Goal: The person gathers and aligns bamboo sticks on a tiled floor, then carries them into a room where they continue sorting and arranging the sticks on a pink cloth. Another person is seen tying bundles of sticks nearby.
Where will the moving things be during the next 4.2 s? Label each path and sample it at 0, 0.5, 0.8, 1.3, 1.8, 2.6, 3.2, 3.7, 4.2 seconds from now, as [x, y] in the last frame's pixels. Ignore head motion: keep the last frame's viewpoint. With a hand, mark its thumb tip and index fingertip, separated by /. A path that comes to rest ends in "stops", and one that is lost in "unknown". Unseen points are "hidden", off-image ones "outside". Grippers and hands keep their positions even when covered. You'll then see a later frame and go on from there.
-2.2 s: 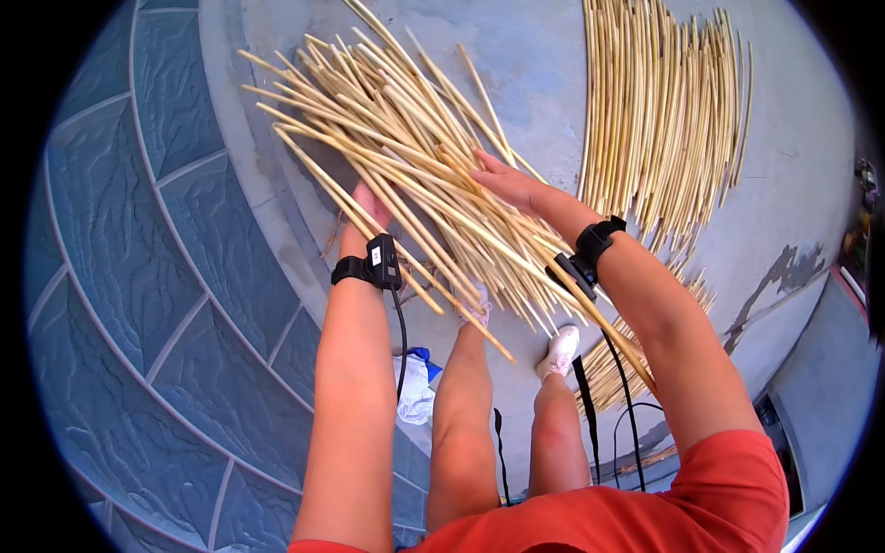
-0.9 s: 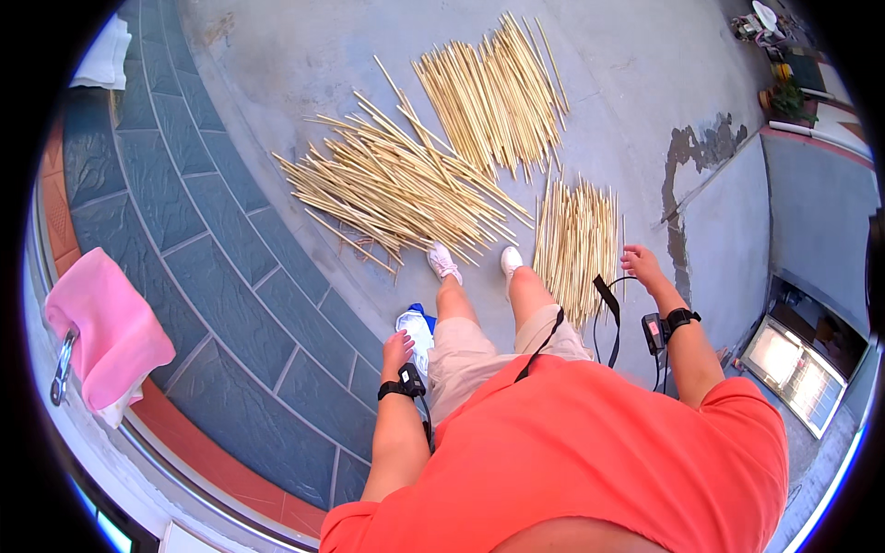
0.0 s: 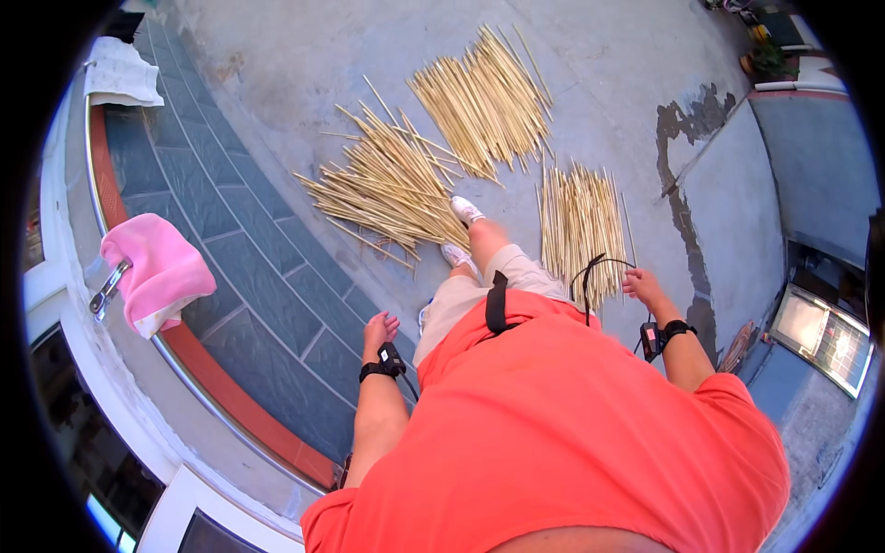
left hand: [381, 314]/[386, 310] [359, 314]/[364, 309] [345, 313]/[349, 307] [391, 302]/[396, 296] [401, 319]/[405, 317] [466, 166]/[458, 168] [443, 149]/[423, 152] [452, 121]/[428, 128] [484, 111]/[468, 115]
right hand: [628, 276]/[625, 272] [595, 279]/[591, 278] [606, 304]/[604, 307] [613, 315]/[610, 315] [620, 300]/[616, 299] [603, 138]/[602, 135] [541, 108]/[552, 103] [516, 92]/[533, 86] [494, 104]/[504, 102]

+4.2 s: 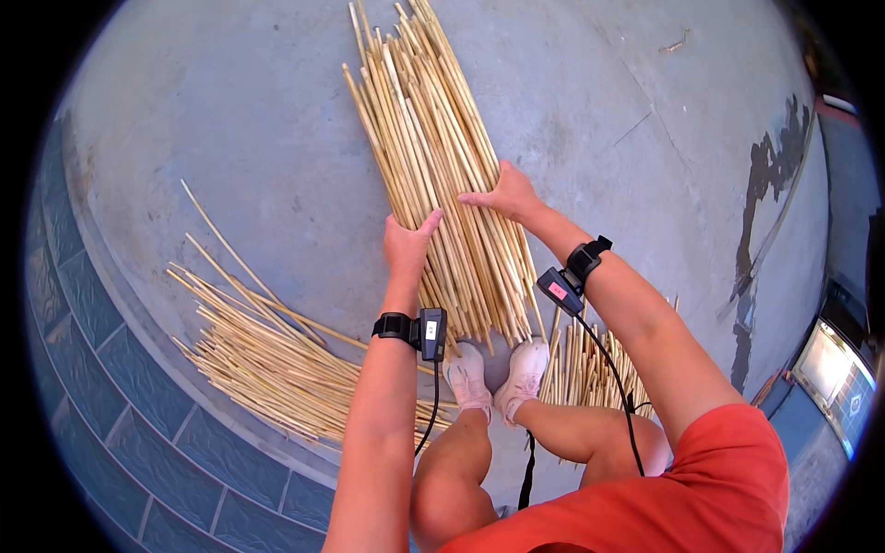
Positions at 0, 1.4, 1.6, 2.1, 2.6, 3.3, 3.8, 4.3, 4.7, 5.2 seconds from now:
bundle of long bamboo sticks: [436, 180] [745, 245] [823, 332] [704, 508] [644, 504] [650, 528] [668, 508] [605, 470] [564, 433] [557, 402]
left hand: [439, 213]/[408, 213] [663, 290]/[636, 219] [736, 375]/[722, 292] [670, 520]/[666, 495] [629, 520]/[623, 505] [635, 533]/[634, 517] [663, 505]/[660, 488] [602, 473]/[595, 456] [564, 439]/[558, 423] [542, 418]/[529, 406]
right hand: [461, 200]/[489, 172] [697, 316]/[668, 217] [764, 408]/[750, 294] [683, 534]/[680, 485] [635, 522]/[626, 498] [642, 536]/[637, 510] [670, 508]/[662, 482] [611, 476]/[600, 457] [570, 444]/[564, 425] [544, 409]/[565, 390]

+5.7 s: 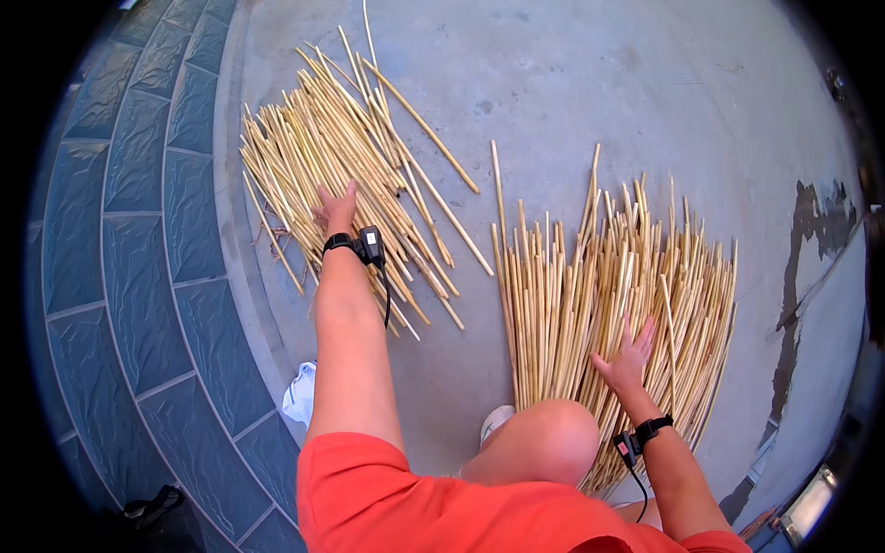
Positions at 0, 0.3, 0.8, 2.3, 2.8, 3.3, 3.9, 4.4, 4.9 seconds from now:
bundle of short bamboo sticks: [332, 173] [340, 167] [369, 159] [371, 148] [395, 145] stops
bamboo stick with brown marks: hidden hidden hidden [520, 259] [523, 286] [593, 274] [498, 375] [528, 393] [542, 393]
single pale bamboo stick: [671, 339] [671, 339] [671, 339] [671, 339] [671, 339] [671, 339] [674, 311] [671, 300] hidden
left hand: [358, 184]/[320, 185] [385, 162]/[344, 157] [451, 125]/[414, 103] [489, 144]/[487, 130] [522, 187]/[509, 183] [503, 23]/[502, 32] [453, 277]/[455, 284] [522, 320]/[521, 317] [533, 327]/[531, 326]

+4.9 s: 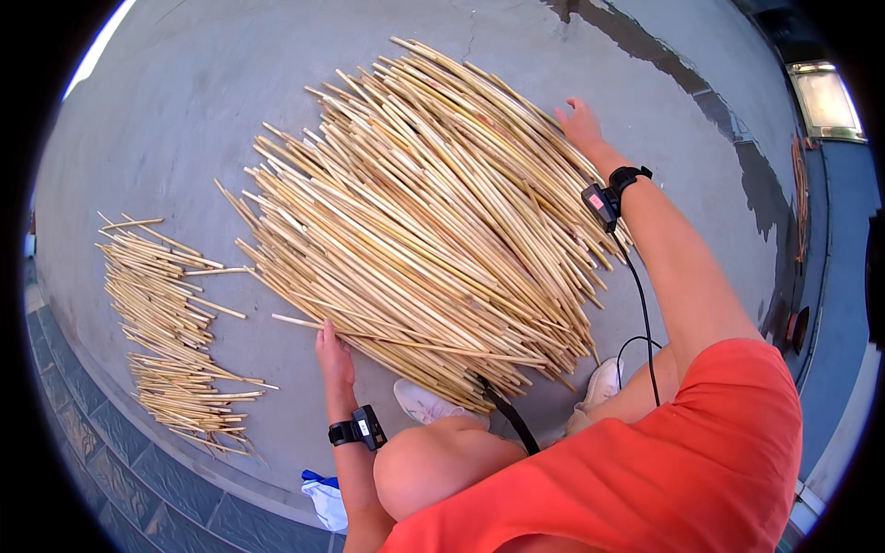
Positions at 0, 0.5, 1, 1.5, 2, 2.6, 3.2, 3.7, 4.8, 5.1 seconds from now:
bundle of long bamboo sticks: [429, 221] [417, 233] [426, 238] [421, 227] [428, 231] [430, 236] [413, 242] [395, 260] [382, 270] [386, 275]
left hand: [324, 322]/[333, 318] [343, 305]/[346, 301] [379, 276]/[375, 264] [368, 251]/[364, 240] [344, 252]/[357, 246] [359, 243]/[380, 240] [352, 256]/[375, 251] [334, 277]/[355, 269] [342, 292]/[365, 284] [349, 291]/[372, 283]
right hand: [551, 111]/[564, 103] [501, 145]/[525, 139] [474, 196]/[480, 189] [486, 174]/[496, 169] [514, 180]/[526, 178] [463, 225]/[463, 225] [436, 199]/[430, 227] [415, 238]/[418, 253] [413, 257]/[412, 258] [418, 256]/[423, 260]

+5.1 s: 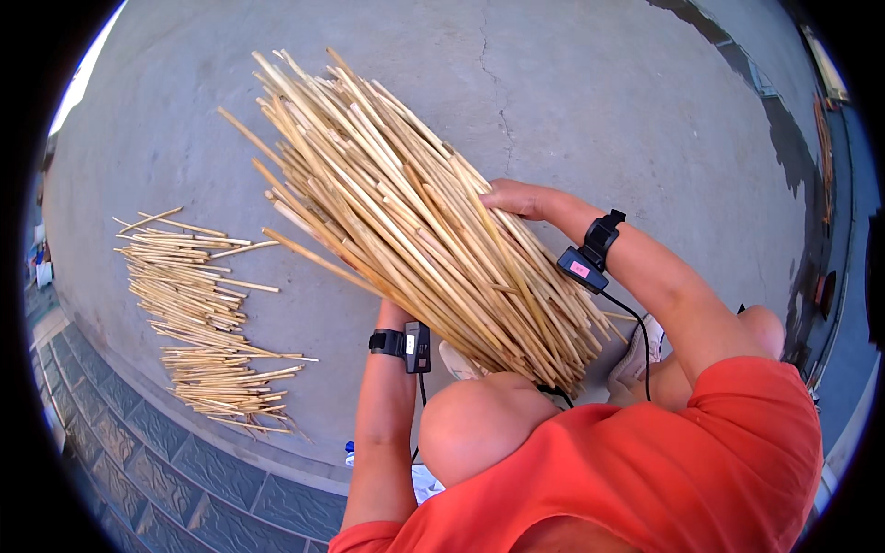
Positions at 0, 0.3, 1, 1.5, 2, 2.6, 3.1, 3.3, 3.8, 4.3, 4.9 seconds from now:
bundle of long bamboo sticks: [426, 228] [433, 233] [428, 236] [428, 246] [430, 258] [422, 264] [450, 250] [460, 254] [462, 252] [462, 248] [462, 267]
left hand: [391, 245]/[414, 236] [403, 240]/[427, 229] [398, 249]/[420, 236] [396, 263]/[414, 255] [418, 270]/[438, 262] [431, 292]/[448, 282] [435, 283]/[438, 269] [402, 299]/[418, 285] [432, 350]/[438, 332] [518, 334]/[485, 316] [486, 334]/[478, 320]
right hand: [464, 204]/[466, 209] [467, 187]/[467, 206] [462, 187]/[453, 214] [462, 186]/[448, 214] [469, 202]/[463, 228] [462, 218]/[463, 237] [492, 202]/[491, 208] [514, 186]/[516, 191] [552, 284]/[567, 228] [529, 332]/[535, 271] [492, 337]/[495, 281]

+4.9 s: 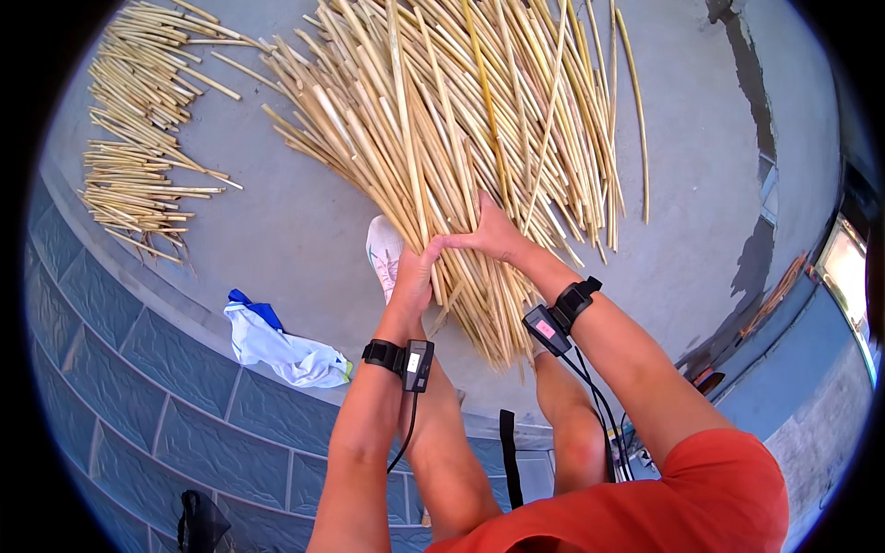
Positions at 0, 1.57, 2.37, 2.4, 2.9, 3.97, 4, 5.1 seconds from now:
bundle of long bamboo sticks: [442, 159] [429, 143] [445, 129] [445, 129] [445, 129] [445, 129] [445, 129] [426, 136]
single bamboo stick: hidden [388, 247] [447, 331] [446, 334] [344, 242] [340, 264] [336, 268] hidden
left hand: [438, 236]/[432, 218] [435, 274]/[397, 261] [367, 307]/[378, 303] [353, 314]/[365, 310] [273, 221]/[309, 205] [389, 269]/[401, 278] [378, 267]/[390, 274] [378, 219]/[377, 213]
right hand: [444, 241]/[469, 190] [509, 233]/[512, 202] [570, 276]/[573, 271] [572, 280]/[575, 276] [590, 400]/[576, 383] [497, 380]/[504, 349] [483, 377]/[489, 346] [473, 167]/[481, 154]

